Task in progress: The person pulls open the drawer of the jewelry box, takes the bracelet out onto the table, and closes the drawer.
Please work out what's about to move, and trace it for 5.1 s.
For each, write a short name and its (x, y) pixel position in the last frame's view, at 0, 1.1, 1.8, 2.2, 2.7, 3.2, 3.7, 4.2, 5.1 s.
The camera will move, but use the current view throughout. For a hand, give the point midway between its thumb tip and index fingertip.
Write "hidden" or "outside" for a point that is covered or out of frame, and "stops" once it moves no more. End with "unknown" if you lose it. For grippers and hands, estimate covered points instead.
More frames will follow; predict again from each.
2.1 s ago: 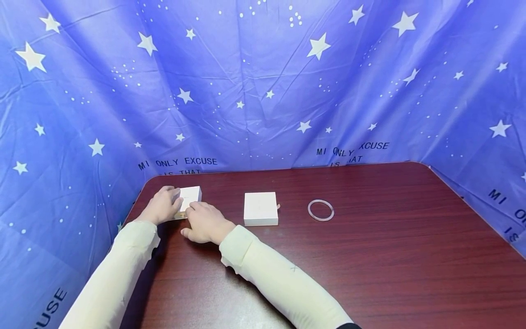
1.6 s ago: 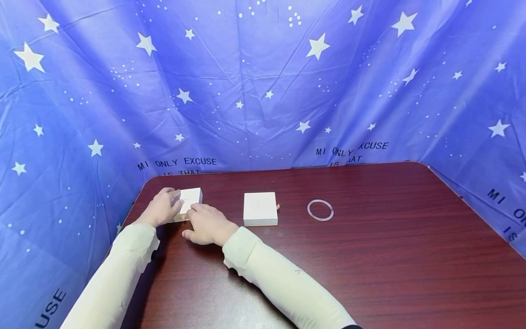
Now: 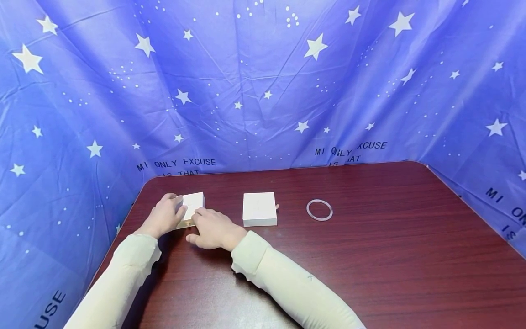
white jewelry box with sliding drawer: (190, 208) (192, 214) (194, 218) (196, 219) (198, 222) (200, 224) (203, 225) (204, 227) (206, 231)
left hand: (189, 202) (191, 209) (192, 213) (194, 215) (196, 218) (199, 222) (200, 223) (202, 226) (204, 233)
right hand: (197, 232) (202, 236) (207, 241) (210, 243) (213, 244) (216, 245) (217, 244) (220, 248) (222, 247)

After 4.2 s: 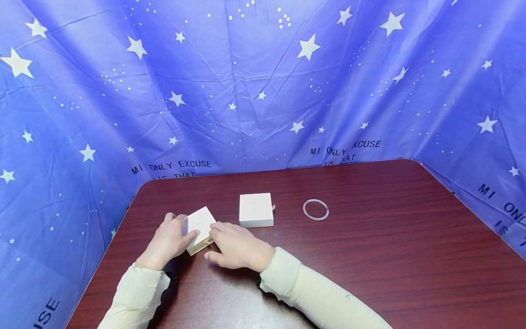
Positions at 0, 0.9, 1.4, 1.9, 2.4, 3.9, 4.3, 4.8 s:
white jewelry box with sliding drawer: (200, 229) (202, 233) (205, 235) (206, 237) (209, 237) (215, 241) (217, 242) (219, 244)
left hand: (197, 228) (200, 235) (200, 235) (202, 236) (204, 238) (208, 245) (209, 247) (212, 249)
right hand: (216, 250) (218, 249) (221, 251) (224, 252) (230, 255) (241, 255) stops

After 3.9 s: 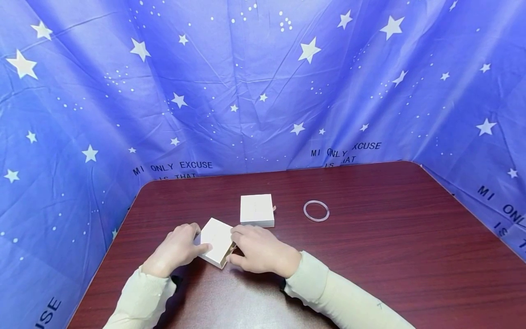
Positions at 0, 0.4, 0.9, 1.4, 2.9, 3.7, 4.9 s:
white jewelry box with sliding drawer: (216, 241) (218, 242) (220, 244) (223, 245) (234, 246) (241, 247) (250, 247)
left hand: (210, 246) (210, 248) (213, 249) (216, 250) (227, 251) (234, 256) (244, 253)
right hand: (242, 255) (243, 256) (246, 257) (249, 257) (258, 258) (265, 257) (269, 249)

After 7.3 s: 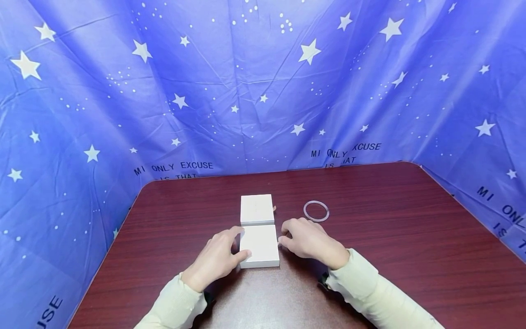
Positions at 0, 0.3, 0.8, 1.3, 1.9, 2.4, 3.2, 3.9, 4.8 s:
right hand: (288, 240) (287, 244) (288, 247) (291, 243) (292, 243) (291, 246) (294, 245) (297, 245) (302, 246)

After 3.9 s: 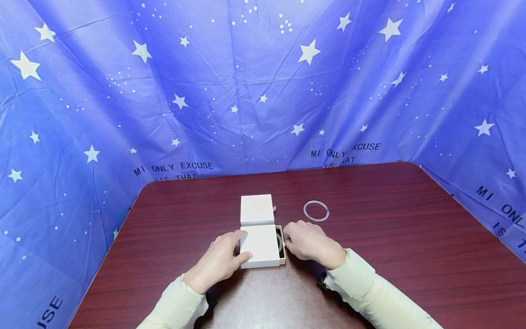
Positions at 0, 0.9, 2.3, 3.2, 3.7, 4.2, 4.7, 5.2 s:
right hand: (297, 245) (302, 246) (308, 244) (312, 244) (313, 243) (316, 242) (318, 241) (320, 240)

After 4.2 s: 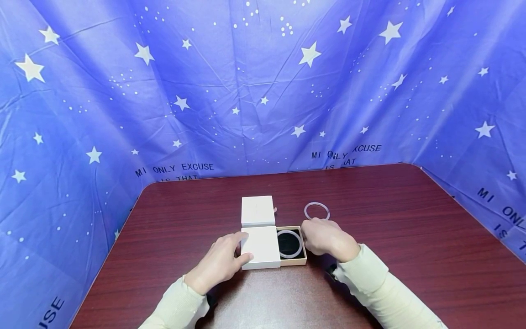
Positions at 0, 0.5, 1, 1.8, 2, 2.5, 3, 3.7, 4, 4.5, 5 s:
right hand: (317, 243) (319, 242) (321, 241) (319, 239) (315, 229) (305, 227) (299, 234) (294, 243) stops

